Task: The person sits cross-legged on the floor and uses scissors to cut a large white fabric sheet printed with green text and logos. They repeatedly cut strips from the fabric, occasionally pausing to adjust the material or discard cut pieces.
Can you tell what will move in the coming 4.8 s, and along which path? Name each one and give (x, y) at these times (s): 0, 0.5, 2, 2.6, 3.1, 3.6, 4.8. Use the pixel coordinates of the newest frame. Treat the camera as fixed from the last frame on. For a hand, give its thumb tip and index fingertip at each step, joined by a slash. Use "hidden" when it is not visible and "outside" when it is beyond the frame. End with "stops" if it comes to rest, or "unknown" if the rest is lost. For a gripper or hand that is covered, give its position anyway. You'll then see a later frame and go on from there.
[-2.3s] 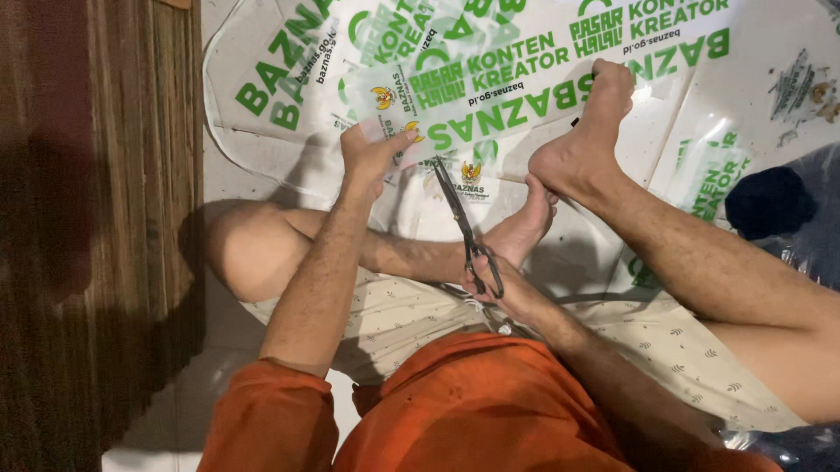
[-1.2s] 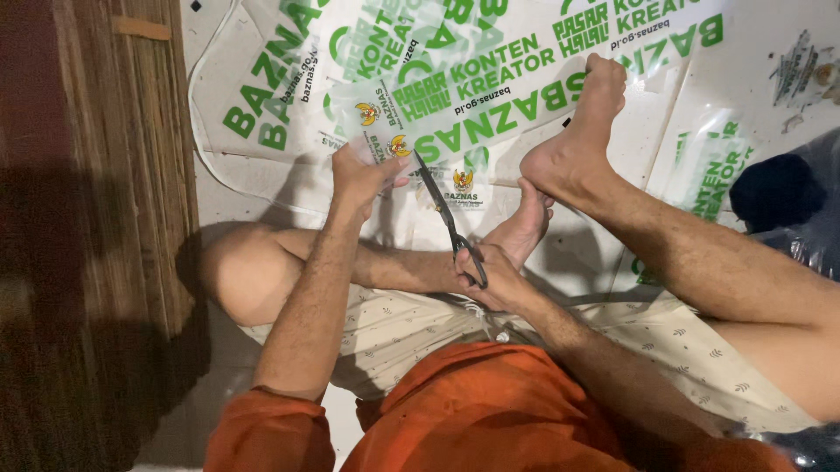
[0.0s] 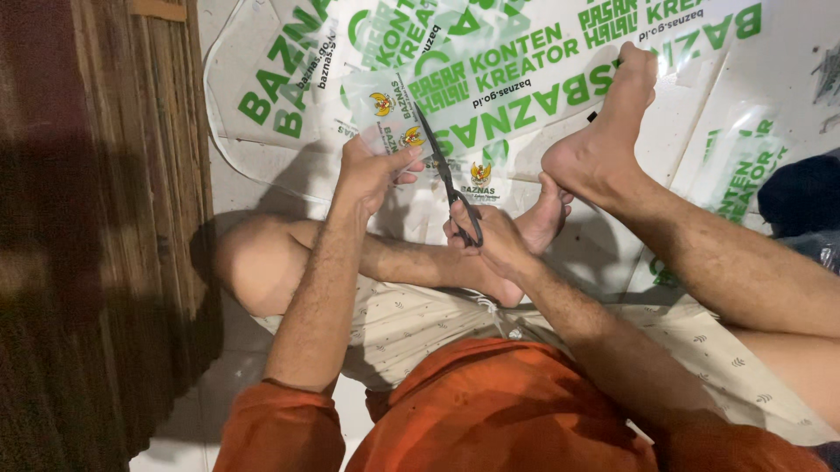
black metal scissors: (448, 181) (453, 167) (613, 137) (553, 319) (565, 314) (575, 316) (558, 314)
translucent BAZNAS eagle logo label: (403, 138) (404, 136) (440, 205) (449, 237) (469, 261) (494, 277) (475, 300)
translucent BAZNAS eagle logo label: (390, 102) (390, 101) (370, 215) (351, 262) (361, 291) (382, 296) (436, 239)
long sheet with green KONTEN KREATOR print: (571, 59) (572, 58) (639, 125) stops
left hand: (424, 149)/(403, 138) (425, 146)/(405, 138) (454, 255)/(453, 209) (480, 250)/(453, 220) (509, 273)/(476, 245) (519, 296)/(512, 282) (484, 296)/(467, 283)
right hand: (455, 192)/(455, 229) (463, 171)/(464, 210) (484, 204)/(491, 202) (589, 463)/(519, 359) (609, 451)/(545, 341) (617, 451)/(568, 357) (600, 432)/(564, 362)

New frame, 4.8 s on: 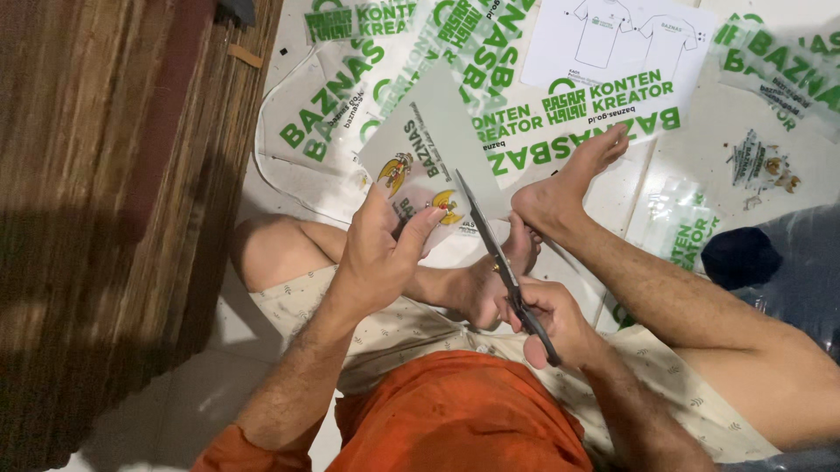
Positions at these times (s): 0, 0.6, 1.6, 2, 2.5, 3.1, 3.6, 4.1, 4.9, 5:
black metal scissors: (507, 275) (498, 265) (584, 130) (558, 225) (507, 275) (509, 262) (551, 232) (607, 152) (517, 284) (515, 279)
translucent BAZNAS eagle logo label: (433, 212) (444, 240) (445, 227) (407, 195) (415, 175) (429, 182) (472, 217) (483, 263) (405, 199) (411, 208)
translucent BAZNAS eagle logo label: (409, 160) (429, 185) (382, 287) (326, 219) (328, 174) (347, 175) (412, 184) (491, 203) (431, 130) (445, 138)
left hand: (440, 207)/(429, 200) (449, 240)/(451, 204) (350, 304)/(445, 228) (438, 205)/(440, 186) (448, 196)/(439, 175) (460, 205)/(454, 187) (488, 247)/(482, 229) (491, 289)/(501, 258) (411, 190)/(409, 190) (422, 194)/(415, 196)
right hand: (534, 366)/(514, 330) (517, 351)/(497, 314) (486, 218)/(535, 198) (525, 331)/(508, 268) (550, 386)/(499, 316) (538, 368)/(523, 322) (548, 340)/(522, 301) (515, 222)/(524, 229) (570, 390)/(533, 331) (574, 383)/(528, 327)

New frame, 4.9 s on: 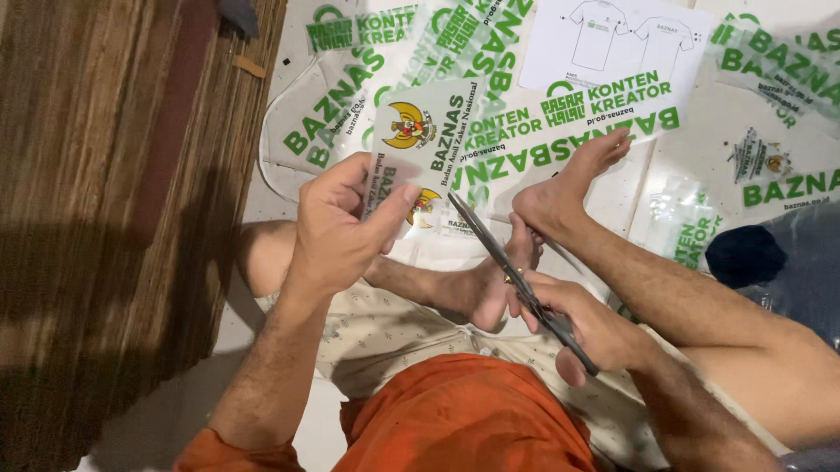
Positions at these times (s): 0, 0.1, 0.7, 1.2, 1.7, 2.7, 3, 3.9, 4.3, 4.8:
black metal scissors: (516, 279) (514, 275) (502, 272) (501, 272) (497, 274) (478, 271) (464, 263) (410, 194) stops
translucent BAZNAS eagle logo label: (404, 197) (409, 206) (425, 219) (423, 224) (422, 238) (411, 250) (401, 221) (371, 168) (448, 188) (535, 203)
translucent BAZNAS eagle logo label: (428, 128) (442, 136) (465, 153) (465, 156) (477, 172) (467, 196) (421, 171) (421, 171) (526, 185) (544, 194)
left hand: (410, 188)/(408, 188) (420, 191)/(414, 194) (431, 209)/(426, 208) (430, 213)/(425, 210) (421, 201)/(422, 226) (426, 222)/(420, 239) (413, 208)/(409, 221) (394, 176)/(392, 184) (426, 185)/(437, 197) (495, 182)/(517, 191)
right hand: (570, 381)/(533, 326) (573, 375)/(529, 322) (556, 386)/(512, 321) (553, 385)/(507, 321) (546, 383)/(519, 335) (534, 373)/(509, 336) (495, 347)/(497, 328) (448, 149)/(443, 127) (513, 192)/(519, 189) (530, 207)/(538, 208)

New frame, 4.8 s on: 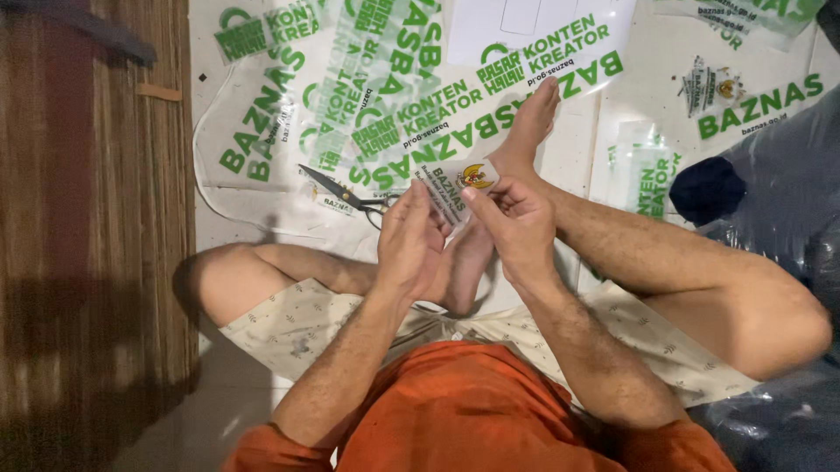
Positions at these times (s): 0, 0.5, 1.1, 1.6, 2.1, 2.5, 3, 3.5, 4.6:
translucent BAZNAS eagle logo label: (444, 199) (472, 175) (714, 87) (715, 94) stops
translucent BAZNAS eagle logo label: (462, 184) (488, 169) (718, 86) (717, 93) stops
long sheet with green KONTEN KREATOR print: (483, 102) (483, 102) (483, 102) (483, 102) (483, 102) (483, 102) (483, 102) (483, 102) (364, 104)
short strip with green BAZNAS print: (760, 109) (760, 109) (760, 109) (727, 135) (762, 112) (651, 77) outside hidden outside
white paper with T-shirt diagrams: (532, 26) (532, 26) (532, 26) (532, 26) (532, 26) (532, 26) (532, 26) (558, 46) (509, 57)
left hand: (421, 175)/(447, 180) (457, 185)/(464, 173) (459, 191)/(458, 184) (467, 170)/(469, 165) (467, 160)/(467, 155) (609, 115)/(578, 65) (594, 14)/outside (505, 23)/outside (367, 143)/(337, 144)
right hand: (468, 192)/(478, 191) (486, 166)/(492, 159) (711, 97)/(747, 100) (736, 116)/(751, 112) (784, 99)/(811, 83) (662, 72)/(657, 49) outside (673, 28)/(694, 11) unknown

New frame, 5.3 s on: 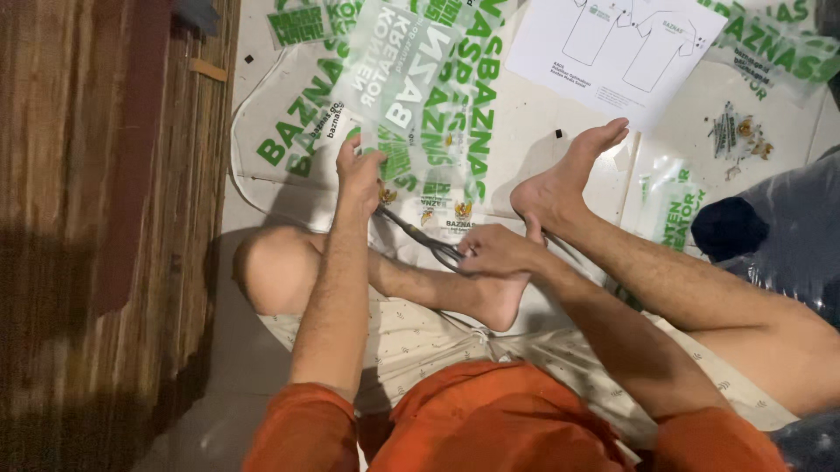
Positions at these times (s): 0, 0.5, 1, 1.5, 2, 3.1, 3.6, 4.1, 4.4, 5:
black metal scissors: (430, 244) (516, 150) (479, 50) (550, 163) (504, 275) (487, 244) (482, 232) (480, 226) (479, 224) (475, 218)
long sheet with green KONTEN KREATOR print: (407, 89) (413, 85) (419, 99) (433, 106) (451, 123) stops
left hand: (389, 153)/(368, 135) (391, 170)/(373, 138) (395, 191)/(385, 158) (440, 189)/(429, 193) (468, 200)/(453, 196) (464, 207)/(457, 203) (463, 205)/(457, 205) (465, 204)/(455, 203) (457, 183)/(427, 179) (460, 192)/(425, 171)
right hand: (458, 268)/(467, 257) (525, 197)/(545, 203) (498, 83)/(516, 84) (526, 169)/(507, 195) (507, 289)/(500, 328) (488, 256)/(486, 293) (482, 241)/(483, 281) (481, 229)/(481, 271) stops

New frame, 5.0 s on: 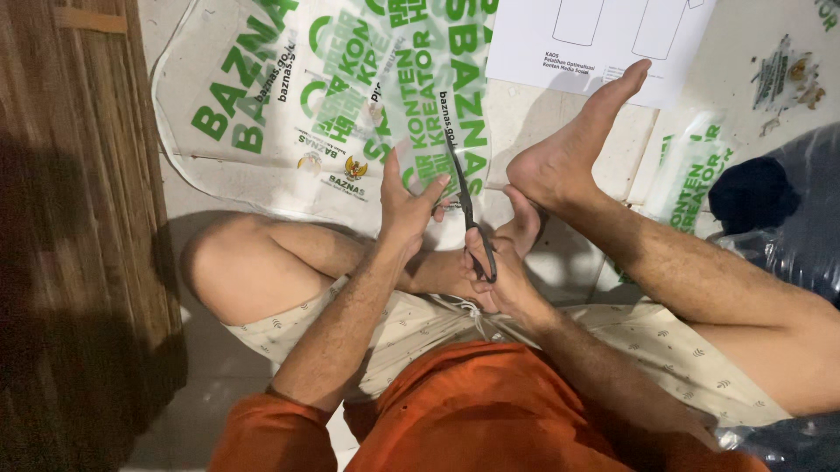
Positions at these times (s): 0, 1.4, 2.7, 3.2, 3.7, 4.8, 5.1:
black metal scissors: (466, 207) (461, 169) (462, 50) (458, 7) outside outside outside
long sheet with green KONTEN KREATOR print: (436, 85) (432, 47) (423, 36) (427, 41) (428, 44) (440, 24) (459, 82)
left hand: (448, 176)/(407, 145) (447, 175)/(413, 140) (448, 184)/(422, 138) (451, 188)/(422, 141) (454, 193)/(429, 143) (466, 236)/(448, 182) (455, 298)/(429, 240)
right hand: (468, 224)/(466, 267) (465, 178)/(452, 227) (474, 53)/(455, 127) (473, 14)/(453, 91) outside/(470, 47) outside outside

